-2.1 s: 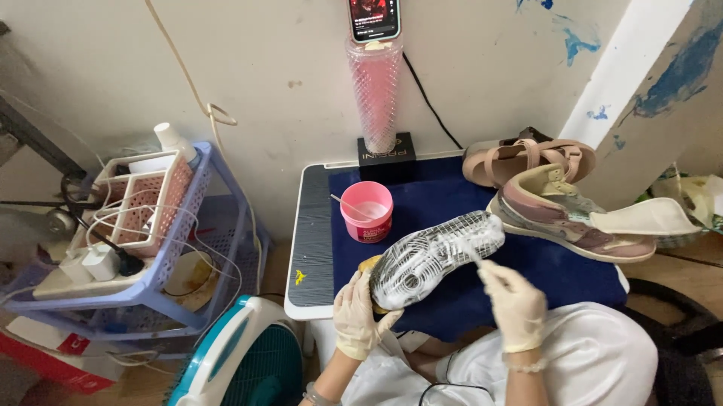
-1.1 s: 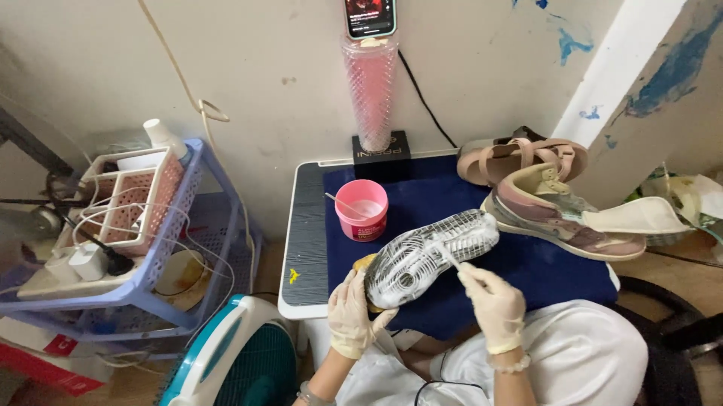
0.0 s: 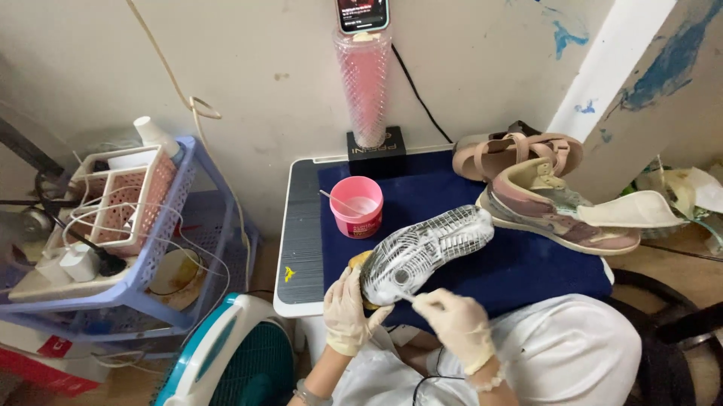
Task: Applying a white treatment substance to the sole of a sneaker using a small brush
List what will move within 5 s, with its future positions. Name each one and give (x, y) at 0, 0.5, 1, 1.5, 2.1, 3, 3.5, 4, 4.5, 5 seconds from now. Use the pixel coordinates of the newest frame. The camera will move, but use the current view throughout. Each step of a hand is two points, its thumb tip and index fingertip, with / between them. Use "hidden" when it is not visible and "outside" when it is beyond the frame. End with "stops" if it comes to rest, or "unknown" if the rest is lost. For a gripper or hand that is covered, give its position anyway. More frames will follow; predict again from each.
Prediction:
small white brush: (416, 300) (414, 299) (414, 298) (416, 294) (438, 277) (427, 289) (427, 289) (419, 292) (407, 300) (427, 289)
right hand: (421, 304)/(423, 300) (419, 302)/(427, 304) (414, 303)/(421, 303) (417, 299)/(423, 300) (438, 286)/(444, 287) (427, 293)/(433, 295) (427, 292)/(431, 293) (418, 297)/(426, 300) (409, 306)/(419, 308) (423, 294)/(429, 297)

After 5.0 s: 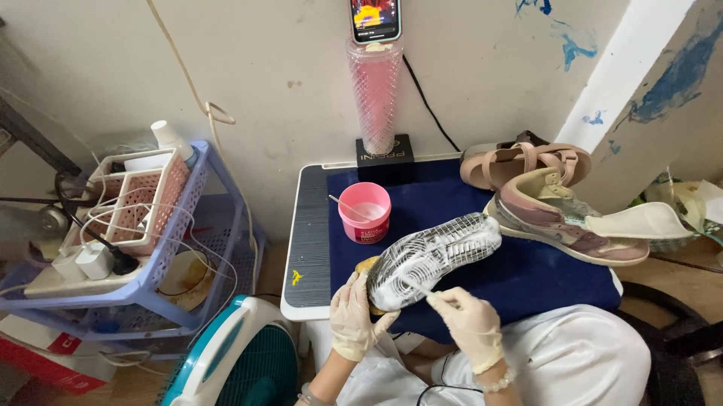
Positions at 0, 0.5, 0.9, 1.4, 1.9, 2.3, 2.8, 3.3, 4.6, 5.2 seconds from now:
small white brush: (434, 295) (450, 285) (429, 297) (428, 298) (420, 302) (419, 302) (434, 295) (447, 286) (424, 301) (430, 298)
right hand: (431, 301)/(436, 304) (451, 290)/(455, 293) (428, 301)/(436, 305) (428, 301)/(435, 304) (421, 305)/(428, 307) (422, 306)/(429, 309) (432, 299)/(437, 302) (444, 292)/(450, 295) (423, 305)/(431, 310) (429, 302)/(437, 307)

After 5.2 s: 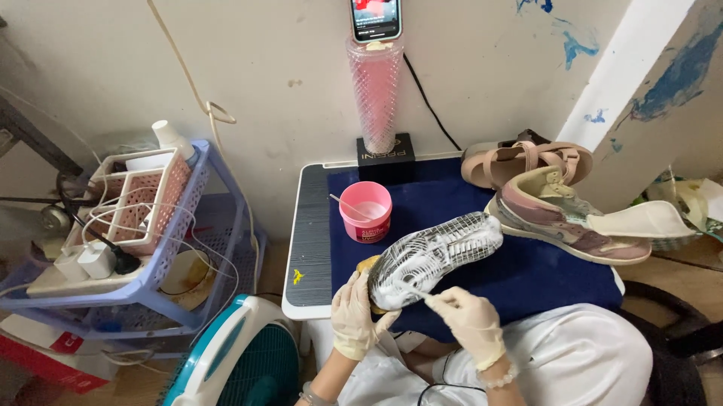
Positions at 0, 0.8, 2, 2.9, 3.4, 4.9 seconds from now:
small white brush: (430, 297) (410, 314) (429, 297) (453, 281) (412, 304) (418, 305)
right hand: (430, 301)/(437, 305) (411, 316)/(421, 322) (426, 302)/(435, 307) (451, 286)/(452, 291) (413, 307)/(416, 311) (419, 306)/(417, 313)

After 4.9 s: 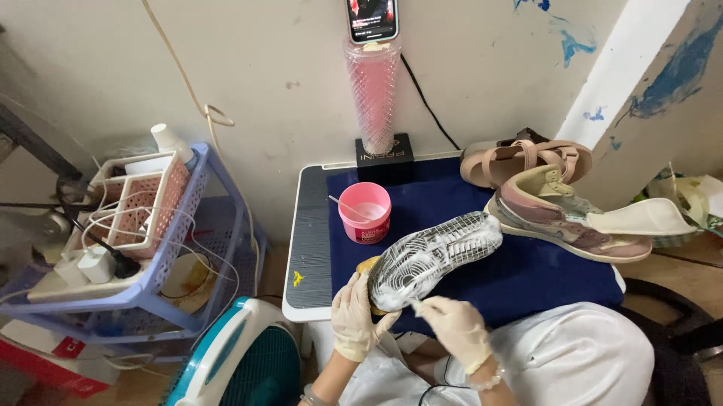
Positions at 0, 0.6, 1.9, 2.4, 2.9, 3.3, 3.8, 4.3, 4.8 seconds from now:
small white brush: (419, 304) (443, 287) (419, 304) (414, 306) (413, 307) (417, 305) (417, 304) (410, 310) (415, 307)
right hand: (420, 306)/(418, 313) (443, 292)/(438, 298) (417, 305)/(418, 316) (417, 309)/(417, 319) (414, 308)/(416, 319) (420, 306)/(420, 316) (418, 306)/(419, 319) stops

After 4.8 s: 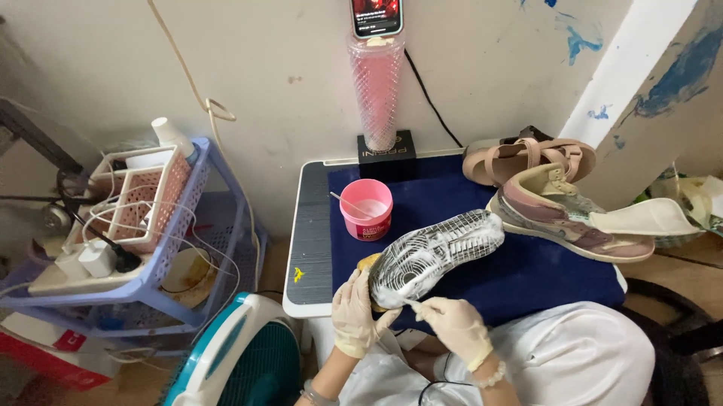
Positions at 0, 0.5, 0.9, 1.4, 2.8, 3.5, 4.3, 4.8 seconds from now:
small white brush: (416, 303) (413, 303) (431, 295) (445, 286) (434, 308) (447, 295) (453, 296) (439, 309)
right hand: (417, 306)/(418, 319) (416, 306)/(416, 317) (432, 299)/(430, 311) (447, 292)/(441, 304) (424, 313)/(419, 290) (427, 284)/(428, 280) (436, 288)/(439, 289) (421, 304)/(421, 305)

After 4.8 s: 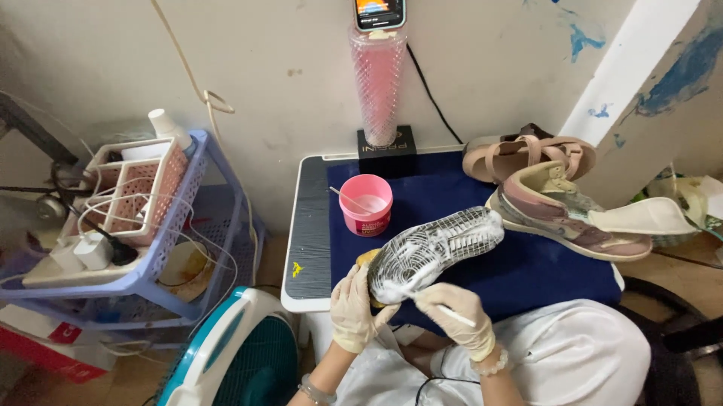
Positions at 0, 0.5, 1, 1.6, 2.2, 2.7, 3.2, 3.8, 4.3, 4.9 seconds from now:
small white brush: (441, 308) (450, 288) (431, 305) (447, 293) (456, 286) (444, 302) (454, 294) (459, 290) (469, 281) (467, 285)
right hand: (423, 302)/(423, 303) (434, 286)/(436, 289) (417, 300)/(417, 302) (434, 291)/(429, 287) (445, 288)/(438, 284) (440, 303)/(433, 304) (444, 292)/(437, 289) (451, 286)/(443, 280) (462, 279)/(453, 275) (457, 283)/(450, 279)

